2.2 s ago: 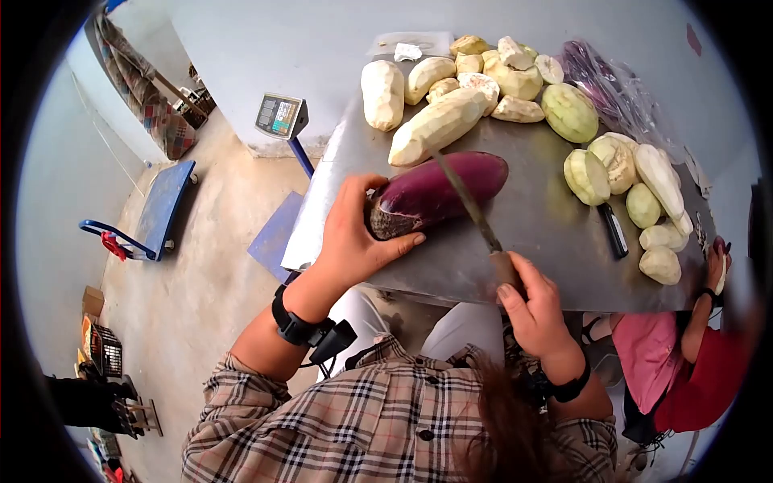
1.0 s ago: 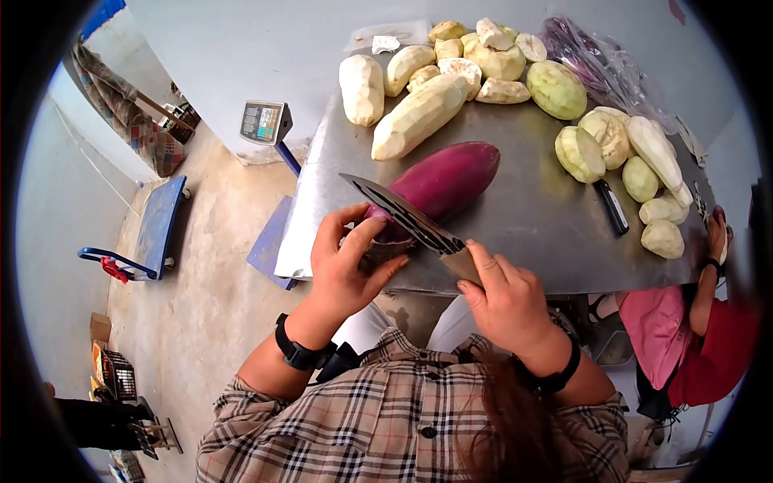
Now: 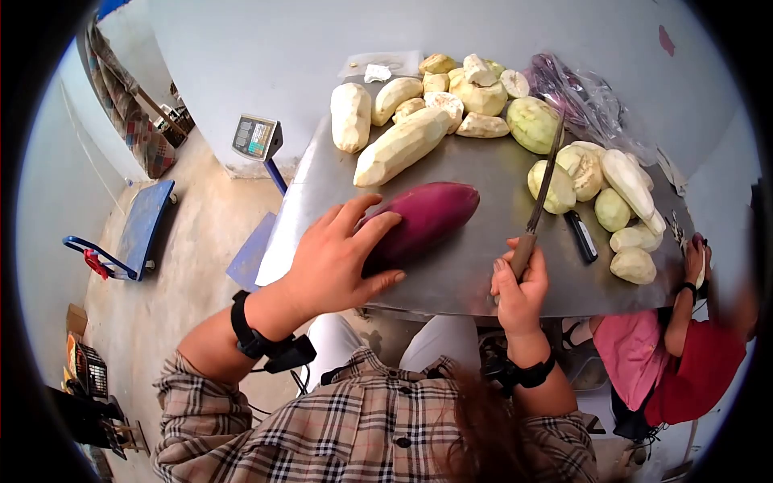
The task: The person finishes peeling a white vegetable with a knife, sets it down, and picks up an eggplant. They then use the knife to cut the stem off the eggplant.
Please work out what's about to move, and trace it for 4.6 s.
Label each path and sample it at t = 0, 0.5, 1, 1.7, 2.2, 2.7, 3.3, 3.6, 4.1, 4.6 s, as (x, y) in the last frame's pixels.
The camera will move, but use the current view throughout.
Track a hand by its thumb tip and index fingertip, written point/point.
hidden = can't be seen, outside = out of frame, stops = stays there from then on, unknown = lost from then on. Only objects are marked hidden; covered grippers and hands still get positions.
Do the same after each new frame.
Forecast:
purple eggplant: (413, 223) (419, 254) (427, 211) (389, 226) (363, 231) (357, 212) (362, 225) (369, 228) (386, 227) (375, 227)
kitchen knife with brown handle: (539, 206) (538, 210) (533, 217) (527, 217) (484, 209) (473, 206) (426, 229) (435, 227) (476, 249) (465, 235)
left hand: (392, 272)/(397, 216) (462, 258)/(479, 199) (479, 186)/(475, 137) (346, 212)/(335, 195) (312, 233)/(323, 203) (339, 256)/(344, 182) (353, 272)/(341, 199) (361, 286)/(355, 201) (382, 279)/(370, 201) (373, 288)/(358, 203)
right hand: (497, 259)/(506, 244) (496, 265)/(506, 248) (493, 270)/(504, 254) (492, 270)/(500, 250) (477, 271)/(489, 245) (472, 269)/(484, 241) (450, 283)/(460, 247) (456, 282)/(466, 244) (497, 308)/(502, 261) (482, 293)/(488, 250)

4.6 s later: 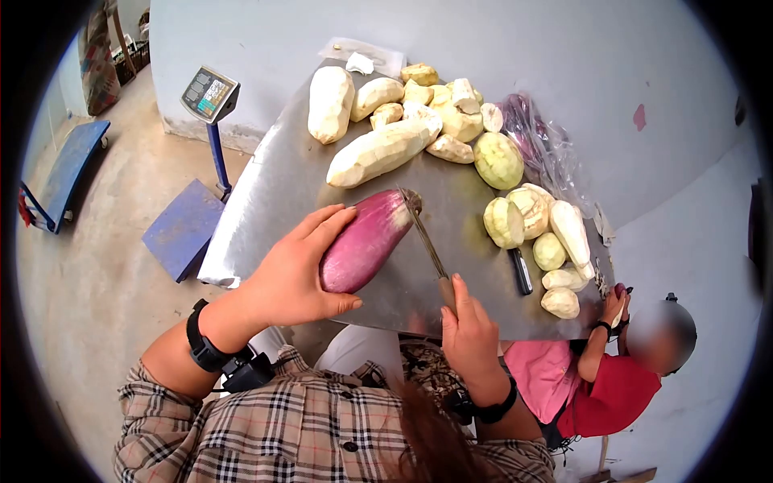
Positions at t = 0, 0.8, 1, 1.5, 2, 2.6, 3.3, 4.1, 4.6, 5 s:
purple eggplant: (365, 239) (372, 247) (377, 249) (383, 251) (383, 249) (382, 247) (378, 242) (381, 239) (390, 246) (388, 245)
kitchen knife with brown handle: (435, 257) (439, 254) (433, 233) (448, 267) (440, 251) (443, 232) (430, 263) (427, 267) (434, 261) (434, 253)
left hand: (352, 301)/(352, 209) (350, 302)/(365, 219) (352, 304)/(369, 222) (351, 302)/(371, 221) (352, 300)/(369, 221) (355, 298)/(362, 216) (360, 294)/(352, 213) (365, 296)/(366, 211) (372, 296)/(384, 223) (368, 293)/(377, 221)
right hand: (441, 312)/(457, 275) (443, 299)/(459, 280) (438, 278)/(454, 271) (452, 312)/(468, 307) (444, 288)/(459, 291) (450, 267)/(453, 272) (432, 321)/(451, 289) (424, 327)/(447, 296) (430, 317)/(453, 289) (434, 307)/(452, 285)

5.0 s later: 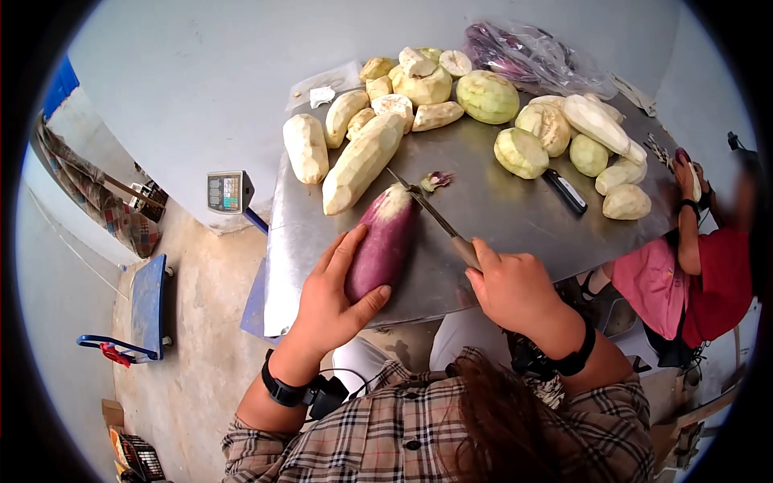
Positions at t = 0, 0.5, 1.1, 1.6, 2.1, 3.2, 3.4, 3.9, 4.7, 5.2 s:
kitchen knife with brown handle: (443, 225) (445, 220) (442, 198) (444, 224) (442, 236) (437, 223) (424, 210) (453, 236) (436, 212) (431, 208)
left hand: (385, 293)/(361, 228) (386, 295)/(366, 229) (378, 290)/(357, 226) (380, 291)/(364, 228) (377, 295)/(355, 228) (380, 291)/(364, 221) (380, 290)/(361, 221) (380, 293)/(366, 222) (386, 294)/(375, 223) (390, 295)/(380, 226)
right hand: (469, 277)/(479, 246) (475, 267)/(488, 256) (465, 231)/(475, 231) (473, 271)/(473, 246) (464, 290)/(473, 255) (461, 273)/(473, 256) (447, 253)/(466, 249) (474, 287)/(489, 276) (453, 256)/(472, 255) (452, 251)/(470, 251)

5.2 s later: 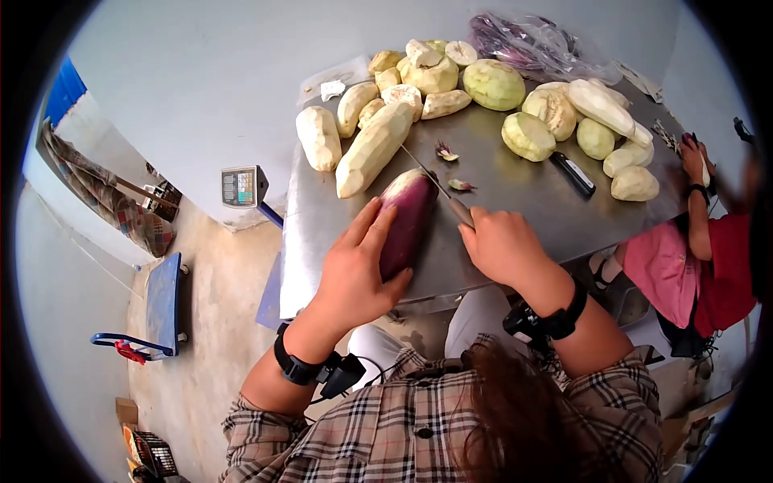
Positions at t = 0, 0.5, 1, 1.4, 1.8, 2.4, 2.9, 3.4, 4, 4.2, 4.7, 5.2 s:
kitchen knife with brown handle: (441, 190) (448, 193) (449, 197) (436, 179) (468, 214) (442, 184) (452, 180) (451, 204) (464, 202) (458, 205) (467, 209) (451, 190)
left hand: (402, 274)/(391, 205) (401, 272)/(388, 202) (403, 272)/(391, 205) (402, 271)/(392, 204) (399, 270)/(388, 203) (402, 271)/(393, 202) (392, 263)/(370, 201) (388, 250)/(372, 207) (407, 275)/(402, 210) (396, 271)/(387, 205) (403, 279)/(413, 218) (410, 282)/(429, 226)
right hand: (463, 230)/(481, 231) (467, 232)/(484, 233) (466, 234)/(484, 237) (453, 211)/(469, 220) (484, 253)/(504, 256) (458, 218)/(476, 223) (472, 217)/(486, 225) (475, 250)/(481, 235) (485, 247)/(495, 228) (483, 251)/(488, 227) (494, 257)/(507, 236) (479, 235)/(491, 224)

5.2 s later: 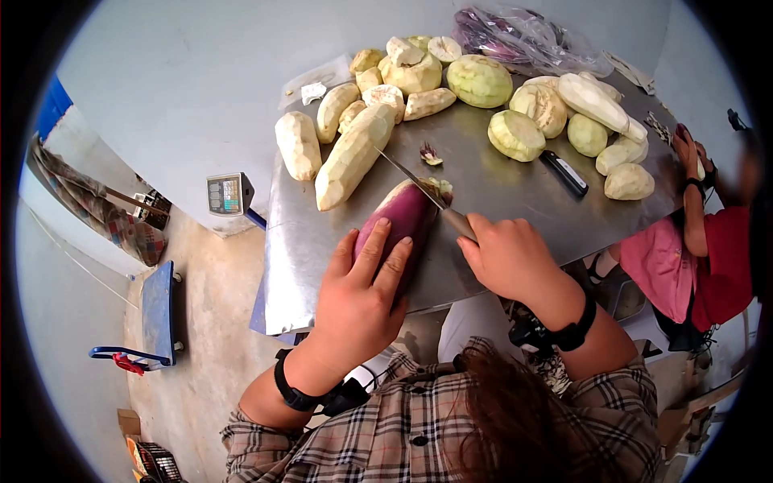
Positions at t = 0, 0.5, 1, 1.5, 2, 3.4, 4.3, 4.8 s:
purple eggplant: (394, 235) (397, 238) (392, 233) (393, 232) (385, 230) (385, 233) (377, 226) (375, 230)
kitchen knife with brown handle: (434, 198) (464, 224) (440, 202) (465, 224) (426, 192) (428, 183) (431, 194) (430, 183)
left hand: (392, 298)/(408, 241) (391, 296)/(402, 238) (392, 291)/(401, 233) (384, 291)/(392, 234) (388, 290)/(391, 232) (378, 288)/(378, 227) (372, 285)/(367, 224) (369, 285)/(356, 223)
right hand: (464, 245)/(477, 233) (489, 270)/(505, 260) (465, 243)/(483, 240) (491, 269)/(507, 262) (448, 231)/(467, 230) (449, 213)/(460, 234) (453, 235)/(474, 237) (452, 219)/(468, 225)

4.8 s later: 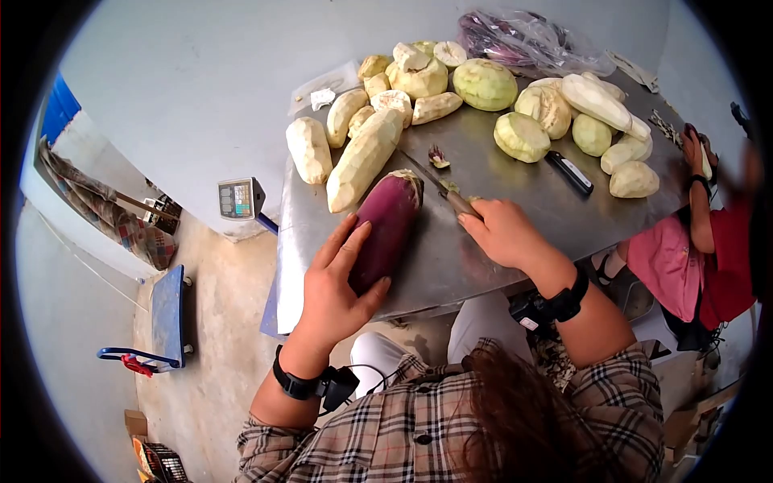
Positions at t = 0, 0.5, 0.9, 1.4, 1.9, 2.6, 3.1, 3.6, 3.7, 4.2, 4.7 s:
purple eggplant: (385, 229) (377, 230) (384, 246) (388, 240) (387, 239) (395, 238) (393, 236) (396, 237) (398, 238) stops
kitchen knife with brown handle: (438, 185) (447, 190) (445, 235) (451, 227) (453, 226) (435, 189) (444, 199) (443, 189) (441, 195) (467, 218) (437, 197)
left hand: (380, 283)/(368, 223) (372, 276)/(353, 218) (375, 267)/(361, 225) (392, 299)/(379, 226) (393, 302)/(381, 228) (394, 301)/(387, 228) (391, 301)/(384, 229) (393, 303)/(388, 232) (393, 304)/(390, 233) (395, 303)/(410, 245) (399, 301)/(417, 244)
right hand: (460, 219)/(476, 225) (470, 232)/(480, 231) (477, 283)/(480, 259) (477, 278)/(486, 247) (479, 276)/(492, 250) (460, 231)/(479, 228) (474, 240)/(492, 239) (469, 227)/(482, 226) (468, 238)/(482, 231) (501, 263)/(520, 249) (469, 236)/(487, 228)

